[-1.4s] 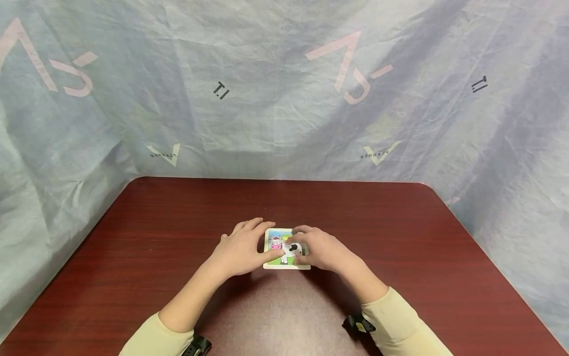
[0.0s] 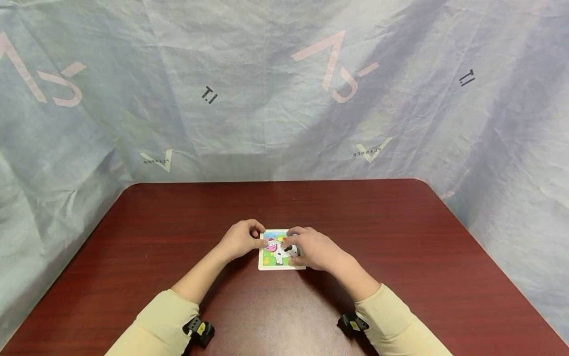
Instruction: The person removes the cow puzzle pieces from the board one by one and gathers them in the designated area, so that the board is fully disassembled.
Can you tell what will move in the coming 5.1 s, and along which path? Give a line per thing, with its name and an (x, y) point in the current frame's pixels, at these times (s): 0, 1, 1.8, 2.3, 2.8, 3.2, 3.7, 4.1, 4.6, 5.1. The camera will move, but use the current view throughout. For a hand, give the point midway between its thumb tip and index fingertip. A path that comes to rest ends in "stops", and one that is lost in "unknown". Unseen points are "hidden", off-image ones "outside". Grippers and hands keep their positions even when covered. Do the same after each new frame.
blue corner puzzle piece with cow's head: (269, 236) (269, 236) (269, 236) (270, 236) (270, 236) (268, 234) (258, 236) (244, 238) (229, 239) (216, 241)
left hand: (269, 238) (269, 238) (268, 238) (269, 238) (268, 235) (266, 233) (256, 233) (242, 235) (228, 237) (214, 240)

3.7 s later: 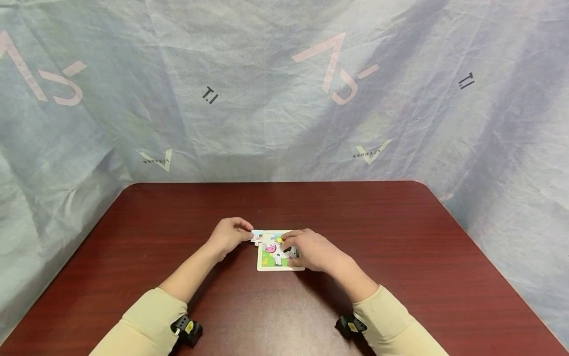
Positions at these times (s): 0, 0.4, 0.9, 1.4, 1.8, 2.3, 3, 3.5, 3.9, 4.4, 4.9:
blue corner puzzle piece with cow's head: (257, 236) (243, 239) (228, 240) (215, 242) (209, 242) stops
left hand: (255, 233) (241, 235) (227, 238) (213, 240) (207, 240) (205, 240) (205, 240) (209, 238) (227, 236) (247, 238) (260, 238)

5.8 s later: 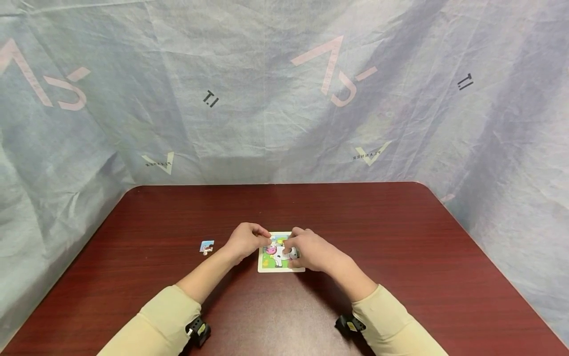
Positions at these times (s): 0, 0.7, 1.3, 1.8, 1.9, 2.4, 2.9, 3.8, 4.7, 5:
blue and yellow edge puzzle piece: (280, 239) (280, 239) (280, 239) (280, 239) (280, 239) (280, 239) (280, 238) (276, 236) (254, 240) (248, 242)
left hand: (273, 242) (276, 242) (276, 241) (276, 240) (276, 241) (276, 240) (276, 240) (272, 237) (249, 240) (243, 242)

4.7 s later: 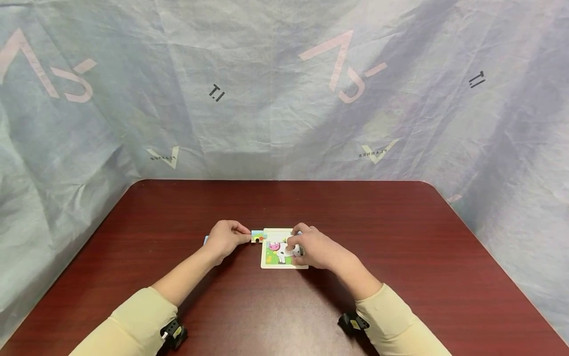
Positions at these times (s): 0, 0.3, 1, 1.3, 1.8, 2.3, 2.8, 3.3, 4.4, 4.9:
blue and yellow edge puzzle piece: (258, 236) (252, 238) (238, 240) stops
left hand: (253, 237) (247, 238) (234, 240) (230, 239) (230, 240) (235, 239) (259, 240) (276, 241) (294, 240) (296, 241)

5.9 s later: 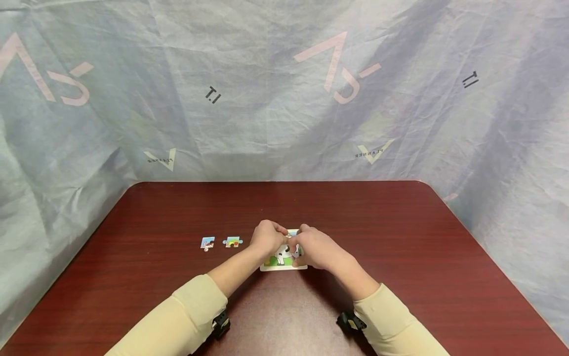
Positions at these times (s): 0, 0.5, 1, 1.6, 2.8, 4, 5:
blue sky corner puzzle piece: (293, 234) (293, 234) (293, 234) (284, 234) (254, 238) (252, 241) hidden
left hand: (291, 238) (293, 235) (293, 235) (283, 233) (253, 238) (254, 239) (269, 249)

